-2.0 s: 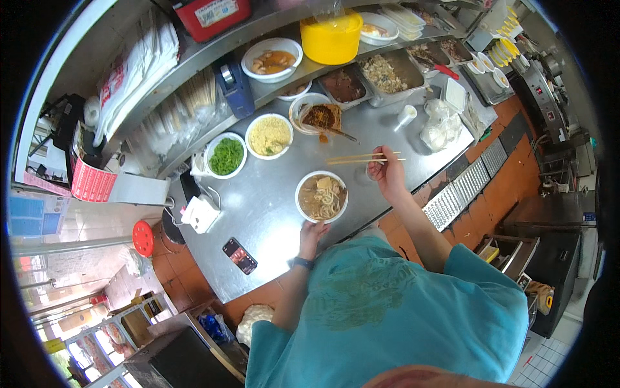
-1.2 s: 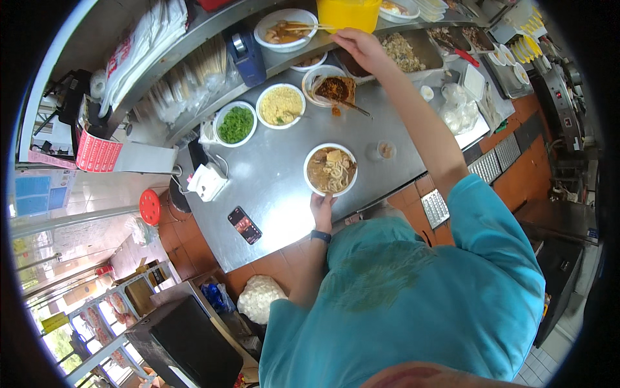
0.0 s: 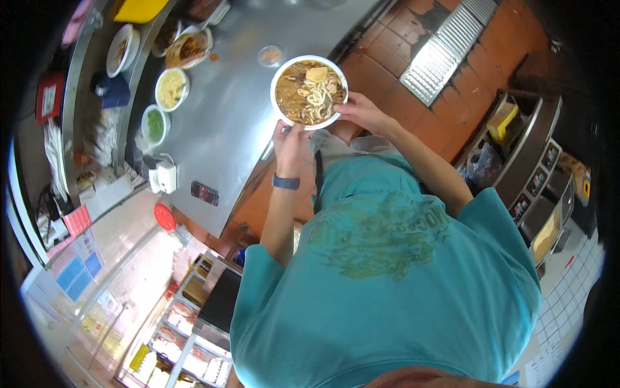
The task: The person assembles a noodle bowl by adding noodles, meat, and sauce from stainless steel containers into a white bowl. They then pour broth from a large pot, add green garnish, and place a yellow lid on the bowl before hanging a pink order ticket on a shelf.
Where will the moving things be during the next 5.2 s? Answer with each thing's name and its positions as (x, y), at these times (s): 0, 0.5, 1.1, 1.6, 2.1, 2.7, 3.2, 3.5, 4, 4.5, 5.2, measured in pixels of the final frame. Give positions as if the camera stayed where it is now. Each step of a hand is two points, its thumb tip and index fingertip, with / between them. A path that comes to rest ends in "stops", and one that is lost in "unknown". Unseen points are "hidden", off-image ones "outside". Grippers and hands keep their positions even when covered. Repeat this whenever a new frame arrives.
white bowl of noodles: (309, 92) (455, 96) (537, 149) (560, 184) (569, 210) (569, 212) (568, 210) (568, 212) (571, 213) (571, 218) (573, 220)
red-handled metal tongs: hidden (498, 284) (498, 284) (498, 284) (508, 279) (556, 251) (552, 239) (550, 242) (547, 253) (562, 251) (566, 249)
first portion of sauced meat pieces: hidden hidden hidden hidden hidden hidden hidden hidden (554, 236) (571, 234) (575, 233)
left hand: (301, 123)/(297, 118) (430, 112)/(426, 99) (534, 143)/(529, 133) (567, 170)/(559, 170) (579, 205)/(570, 196) (576, 206)/(569, 198) (573, 205)/(567, 197) (570, 205)/(567, 199) (570, 207)/(568, 203) (570, 211)/(568, 209) (571, 214)/(569, 212)
right hand: (335, 107)/(327, 97) (461, 127)/(456, 115) (530, 169)/(523, 159) (497, 300)/(500, 308) (504, 292)/(501, 295) (554, 260)/(549, 266) (557, 244)/(551, 248) (554, 238)/(549, 244) (546, 257)/(539, 260) (560, 265)/(553, 264) (563, 261)/(559, 264)

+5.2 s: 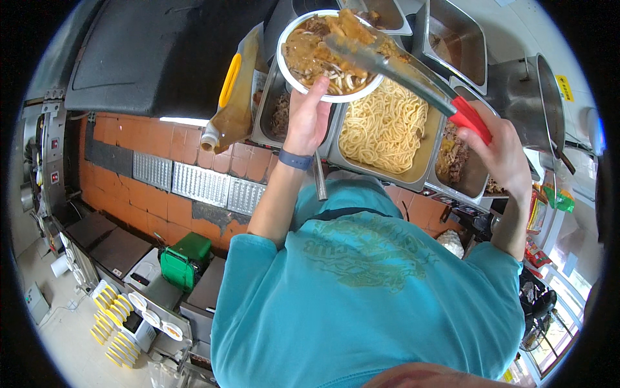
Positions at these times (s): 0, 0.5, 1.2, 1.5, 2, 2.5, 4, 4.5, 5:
white bowl of noodles: (330, 56) (334, 62) (329, 60) (335, 59) (337, 62) (325, 73) (320, 68) (324, 64) (316, 72)
red-handled metal tongs: (418, 81) (449, 63) (430, 67) (420, 76) (449, 64) (400, 15) (441, 36) (430, 46) (372, 20)
first portion of sauced meat pieces: (356, 39) (342, 65) (336, 63) (343, 63) (344, 65) (331, 79) (326, 70) (329, 67) (323, 77)
left hand: (323, 79)/(318, 60) (324, 85)/(319, 65) (317, 83)/(313, 63) (323, 84)/(319, 63) (323, 85)/(321, 65) (309, 98)/(306, 78) (307, 92)/(304, 73) (312, 90)/(306, 70) (306, 101)/(299, 78)
right hand: (459, 128)/(464, 111) (501, 106)/(481, 116) (463, 116)/(468, 95) (456, 123)/(464, 96) (475, 106)/(455, 111) (412, 39)/(426, 42) (462, 67)/(457, 75) (457, 89)/(456, 79) (380, 25)/(395, 26)

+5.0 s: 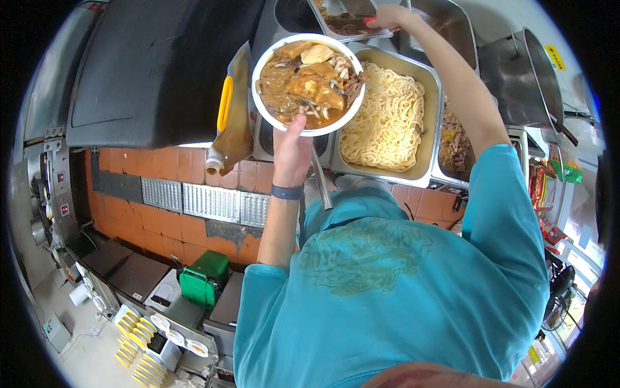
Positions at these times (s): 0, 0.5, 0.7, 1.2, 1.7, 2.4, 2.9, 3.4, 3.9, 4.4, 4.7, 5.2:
white bowl of noodles: (308, 84) (302, 86) (307, 87) (335, 123) (449, 270) (401, 354) (395, 372) (394, 373) (386, 360) (388, 362) (394, 367) (395, 371)
red-handled metal tongs: (356, 21) (420, 27) (427, 57) (468, 101) (468, 156) (487, 278) hidden hidden hidden hidden hidden hidden
first portion of sauced meat pieces: (316, 89) (317, 84) (320, 84) (333, 109) (380, 204) (391, 305) hidden hidden hidden hidden hidden hidden
sauced meat piece: hidden (349, 14) (343, 31) (318, 82) (359, 189) (374, 312) hidden hidden hidden hidden hidden hidden
left hand: (302, 115)/(292, 93) (303, 109)/(296, 90) (304, 108)/(297, 88) (313, 138)/(301, 109) (367, 253)/(345, 211) (396, 320)/(373, 305) (395, 348)/(382, 347) (397, 355)/(390, 352) (400, 349)/(396, 343) (400, 348)/(395, 345) (401, 353)/(397, 349) (405, 354)/(400, 350)
right hand: (366, 25)/(380, 24) (447, 47)/(445, 56) (468, 98)/(459, 105) (481, 152)/(484, 136) (484, 171)/(485, 155) (420, 298)/(409, 295) (387, 330)/(381, 330) (382, 352)/(380, 352) (380, 344)/(378, 344) (379, 341)/(377, 340) (382, 348)/(381, 346) (366, 361)/(362, 358)

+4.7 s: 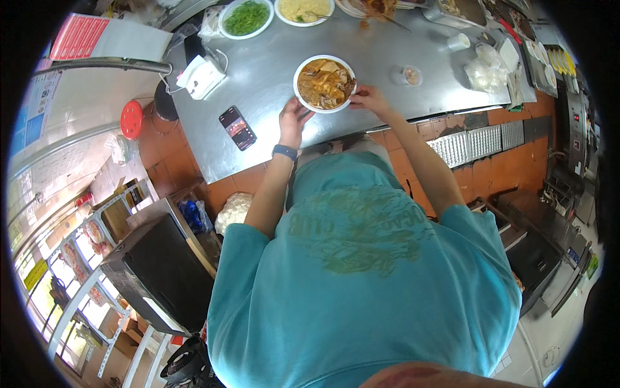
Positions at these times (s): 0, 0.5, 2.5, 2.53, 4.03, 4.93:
white bowl of noodles: (325, 83) (308, 71) stops
pinch of chopped green onions: hidden hidden hidden hidden (321, 47) (316, 85)
left hand: (295, 100)/(303, 97) (271, 92)/(280, 89) (267, 99)/(274, 94) (267, 99)/(274, 94) (278, 88)/(278, 82) (295, 101)/(288, 98)
right hand: (350, 96)/(347, 95) (352, 45)/(358, 46) (312, 20)/(320, 14) (311, 19)/(319, 13) (303, 43)/(300, 38) outside

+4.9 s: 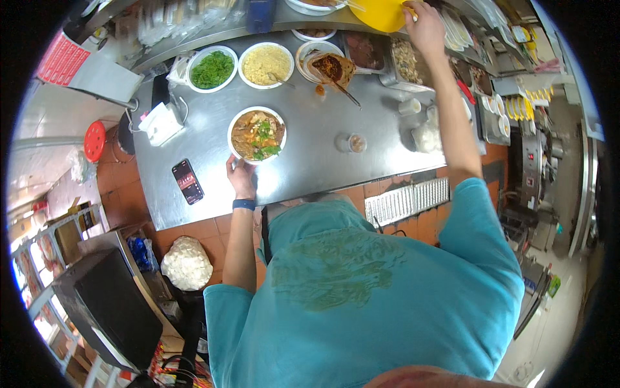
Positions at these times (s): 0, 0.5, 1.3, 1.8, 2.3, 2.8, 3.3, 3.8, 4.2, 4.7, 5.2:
white bowl of noodles: (257, 135) (257, 135) (257, 135) (257, 135) (257, 135) (257, 135) (267, 148) (268, 147) (265, 146) (274, 156) (429, 143)
yellow plastic lid: hidden (387, 12) (288, 147) (267, 145) (270, 146) (271, 148) (270, 145) (269, 143) (265, 144) (275, 155) (430, 142)
left hand: (242, 159)/(236, 155) (242, 180)/(243, 180) (272, 152)/(263, 139) (240, 155)/(234, 145) (243, 145)/(244, 140) (254, 121)/(255, 122) (249, 163)/(250, 164) (270, 171)/(255, 160) (261, 163)/(260, 160) (274, 171)/(267, 169) (424, 159)/(411, 144)
right hand: (405, 11)/(406, 6) (412, 2)/outside (312, 149)/(310, 147) (298, 144)/(298, 141) (291, 129)/(291, 128) (263, 119)/(268, 119) (295, 158)/(293, 159) (280, 168)/(283, 152) (297, 169)/(300, 161) (422, 130)/(419, 132) (453, 143)/(435, 132)

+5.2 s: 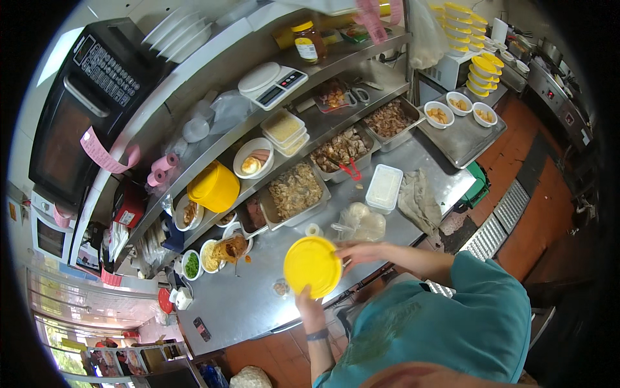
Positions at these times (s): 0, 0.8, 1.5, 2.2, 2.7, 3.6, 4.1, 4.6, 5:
white bowl of noodles: (313, 268) outside outside hidden hidden hidden hidden hidden hidden
yellow plastic lid: (313, 267) outside hidden hidden hidden hidden hidden hidden hidden
pink order ticket: (371, 21) (371, 21) (371, 21) (373, 17) (384, 5) (381, 13) (380, 19) (400, 17) outside
left hand: (307, 287)/(301, 277) (348, 195)/(348, 191) (374, 81)/(319, 20) (369, 246)/(368, 241) (354, 299)/(352, 300) (355, 303)/(352, 304) (356, 309)/(354, 309) (354, 309)/(351, 309) (344, 307)/(342, 307)
right hand: (336, 253)/(326, 249) outside outside outside outside outside outside outside outside

